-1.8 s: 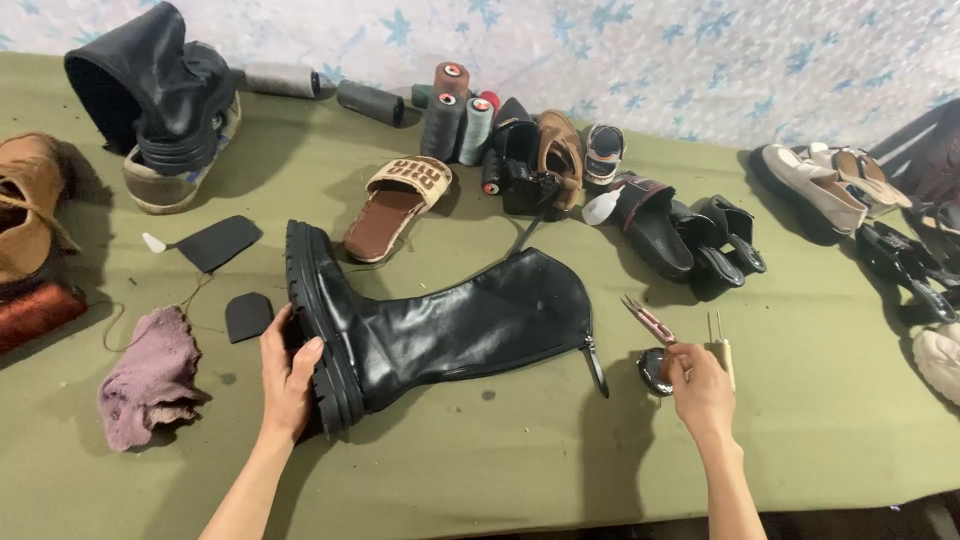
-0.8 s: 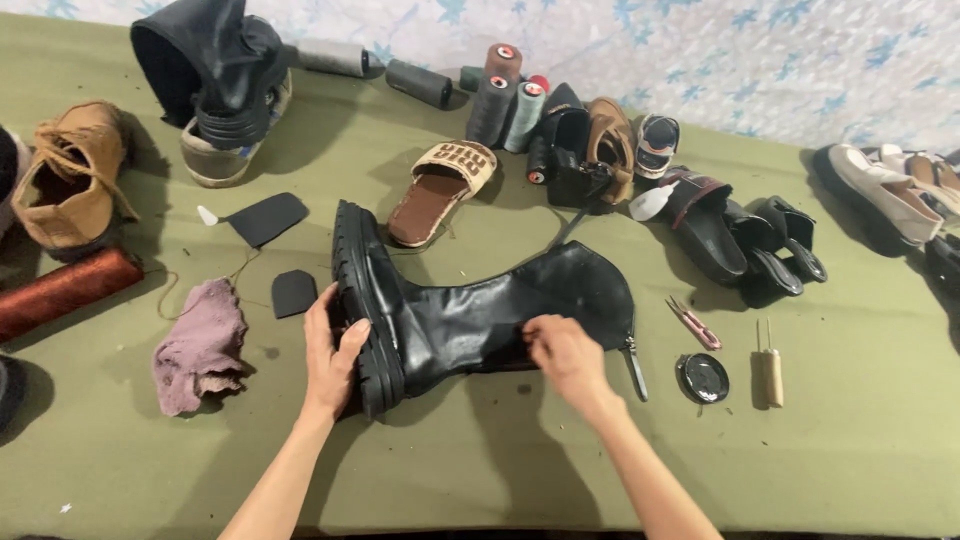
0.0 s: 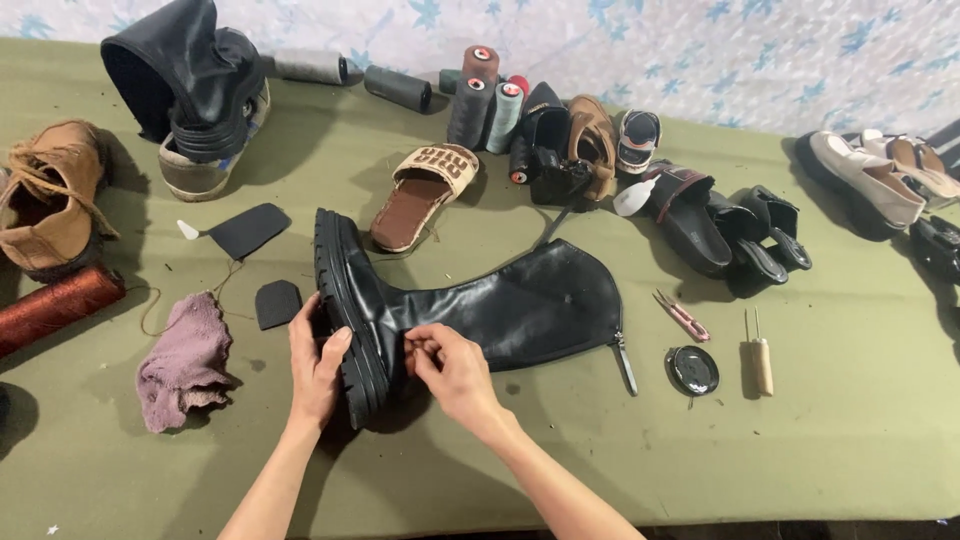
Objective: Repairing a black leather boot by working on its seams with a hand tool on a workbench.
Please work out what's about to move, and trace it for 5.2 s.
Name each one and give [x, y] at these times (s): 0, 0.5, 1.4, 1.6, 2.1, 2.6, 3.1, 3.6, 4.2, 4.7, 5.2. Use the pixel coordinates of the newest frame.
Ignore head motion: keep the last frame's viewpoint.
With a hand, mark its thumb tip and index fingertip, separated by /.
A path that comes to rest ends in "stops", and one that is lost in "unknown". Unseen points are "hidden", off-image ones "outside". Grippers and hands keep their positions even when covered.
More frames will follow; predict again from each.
right hand: [415, 356]/[406, 341] [597, 341]/[589, 329] [724, 369]/[712, 358] [718, 377]/[707, 364] [541, 290]/[528, 283] [583, 248]/[572, 243] [568, 270]/[553, 258] [533, 281]/[518, 269] [660, 298]/[646, 288] [720, 370]/[706, 357] [723, 370]/[709, 356]

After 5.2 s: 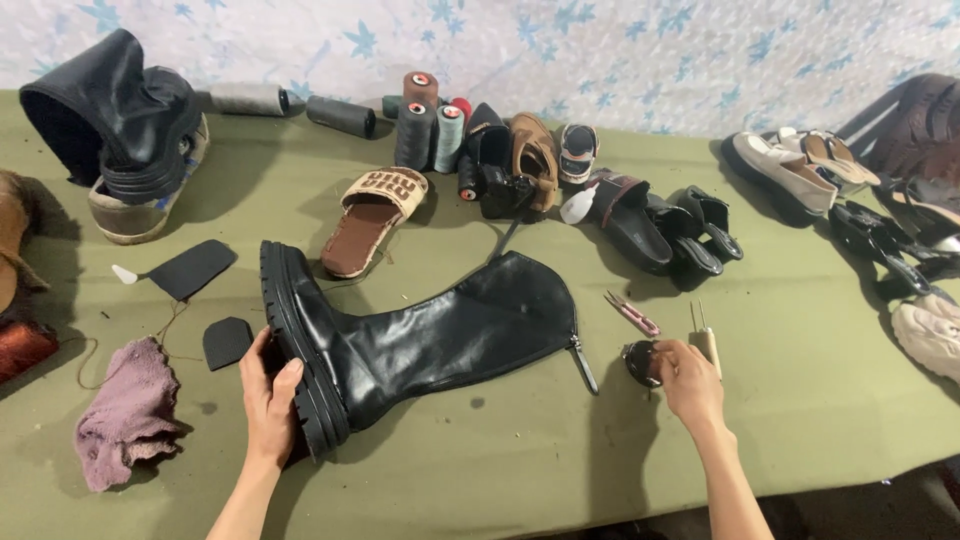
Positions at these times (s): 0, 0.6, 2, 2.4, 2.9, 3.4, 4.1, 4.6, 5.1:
right hand: [670, 361]/[657, 349] [574, 317]/[556, 305] [388, 366]/[374, 356] [406, 355]/[392, 350] [536, 302]/[527, 295] [398, 346]/[380, 337] [656, 318]/[640, 310] [677, 358]/[662, 351] [537, 345]/[521, 329]

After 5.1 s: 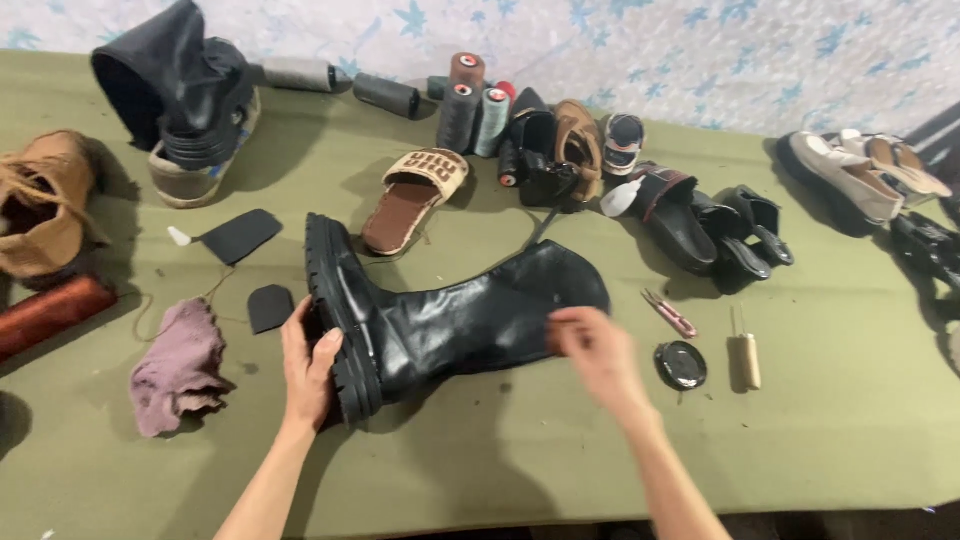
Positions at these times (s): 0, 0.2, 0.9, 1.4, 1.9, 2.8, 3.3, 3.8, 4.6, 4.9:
tall black leather boot with chunky sole and zipper: [442, 326] [444, 317] [441, 324] [439, 326] [442, 326] [438, 327] [450, 328] [459, 326] [441, 295] [461, 192]
left hand: [337, 331]/[308, 298] [338, 332]/[308, 300] [340, 334]/[311, 299] [335, 332]/[307, 298] [334, 335]/[312, 302] [329, 332]/[309, 298] [335, 333]/[310, 298] [319, 231]/[261, 204] [302, 235]/[272, 165] [367, 290]/[297, 189]
right hand: [568, 335]/[553, 318] [407, 349]/[391, 336] [618, 326]/[609, 317] [710, 364]/[700, 350] [700, 360]/[686, 350] [344, 219]/[331, 213] [445, 265]/[431, 257] [556, 274]/[580, 262] [606, 251]/[608, 233] [669, 233]/[673, 199]

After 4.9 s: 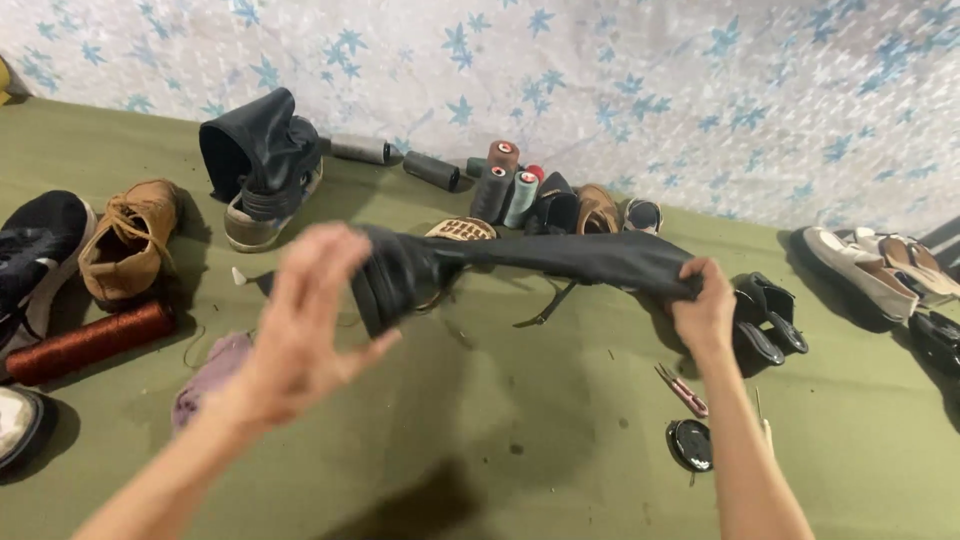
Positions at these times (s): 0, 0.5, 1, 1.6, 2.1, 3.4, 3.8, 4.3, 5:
tall black leather boot with chunky sole and zipper: [487, 255] [484, 332] [482, 345] [473, 337] [482, 330] stops
left hand: [400, 331]/[360, 241] [407, 442]/[420, 440] [396, 469]/[410, 464] [394, 456]/[405, 455] [401, 448]/[416, 447] [405, 446]/[417, 444] [402, 443]/[419, 443] [396, 444]/[420, 444] [394, 435]/[422, 441]
right hand: [679, 310]/[682, 278] [650, 378]/[647, 365] [477, 339]/[463, 337] [427, 418]/[411, 412] [424, 331]/[412, 329] [511, 316]/[508, 308] [630, 329]/[625, 322] [445, 321]/[433, 312] [643, 339]/[637, 332]

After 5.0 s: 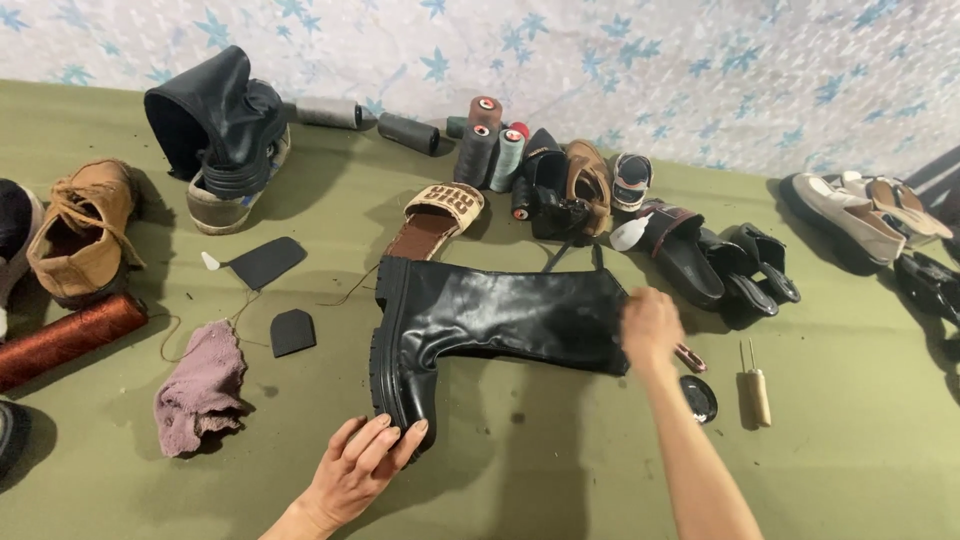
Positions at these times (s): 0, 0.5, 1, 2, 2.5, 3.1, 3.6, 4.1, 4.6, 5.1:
left hand: [395, 423]/[424, 429] [404, 429]/[426, 430] [402, 426]/[427, 429] [392, 424]/[427, 430] [384, 424]/[425, 427] [408, 437]/[424, 428] [383, 430]/[425, 429] [421, 439]/[412, 434] [402, 431]/[431, 429] [404, 351]/[392, 315]
right hand: [640, 303]/[633, 297] [447, 323]/[438, 311] [610, 333]/[602, 324] [532, 349]/[528, 343] [630, 342]/[625, 335] [620, 338]/[606, 324] [603, 306]/[596, 302] [569, 284]/[563, 278] [540, 294]/[529, 284] [475, 276]/[464, 268]

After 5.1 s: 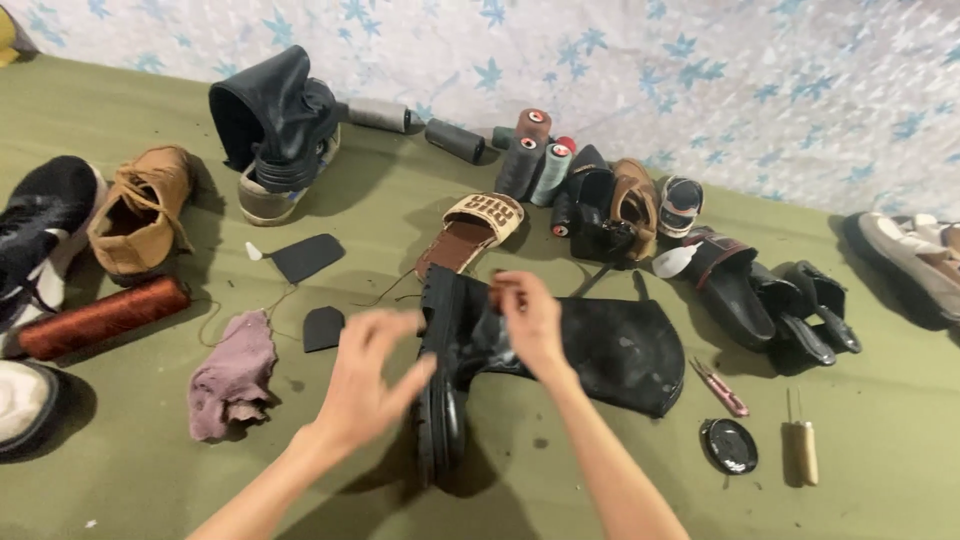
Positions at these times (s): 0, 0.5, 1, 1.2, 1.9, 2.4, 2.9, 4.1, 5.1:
left hand: [430, 362]/[421, 324] [443, 321]/[399, 299] [443, 322]/[395, 296] [437, 322]/[393, 295] [446, 323]/[399, 296] stops
right hand: [507, 290]/[497, 280] [482, 306]/[468, 293] [504, 316]/[494, 303] [518, 319]/[509, 303] [571, 331]/[564, 322] [612, 339]/[607, 331] [504, 325]/[490, 311] [508, 346]/[494, 331] [770, 437]/[764, 419]

